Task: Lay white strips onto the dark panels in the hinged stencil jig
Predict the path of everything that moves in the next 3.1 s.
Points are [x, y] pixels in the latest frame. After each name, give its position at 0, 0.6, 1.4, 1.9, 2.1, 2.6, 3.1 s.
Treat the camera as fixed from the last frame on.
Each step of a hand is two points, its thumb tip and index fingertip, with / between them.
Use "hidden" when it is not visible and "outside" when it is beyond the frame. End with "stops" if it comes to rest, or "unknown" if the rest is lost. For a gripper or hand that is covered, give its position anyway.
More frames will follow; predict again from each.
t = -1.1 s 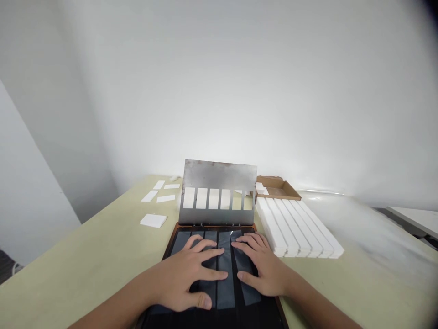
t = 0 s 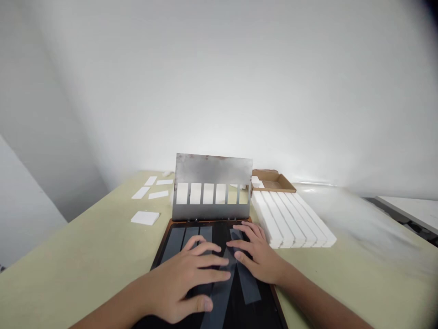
dark gray rectangular panel: [221, 289] [216, 289] [216, 289] [223, 274] [225, 273] [224, 262] [223, 260]
dark gray rectangular panel: [245, 267] [245, 267] [240, 260] [241, 266] [241, 265] [238, 261] [238, 262]
left hand: [212, 305]/[232, 274] [209, 260]/[225, 243] [169, 212]/[176, 207] [208, 296]/[230, 283] [211, 291]/[228, 275] [211, 274]/[222, 258] [211, 279]/[224, 255]
right hand: [236, 254]/[228, 244] [237, 252]/[229, 240] [235, 261]/[226, 245] [240, 251]/[233, 237] [242, 249]/[237, 244] [241, 249]/[235, 241] [240, 249]/[234, 240]

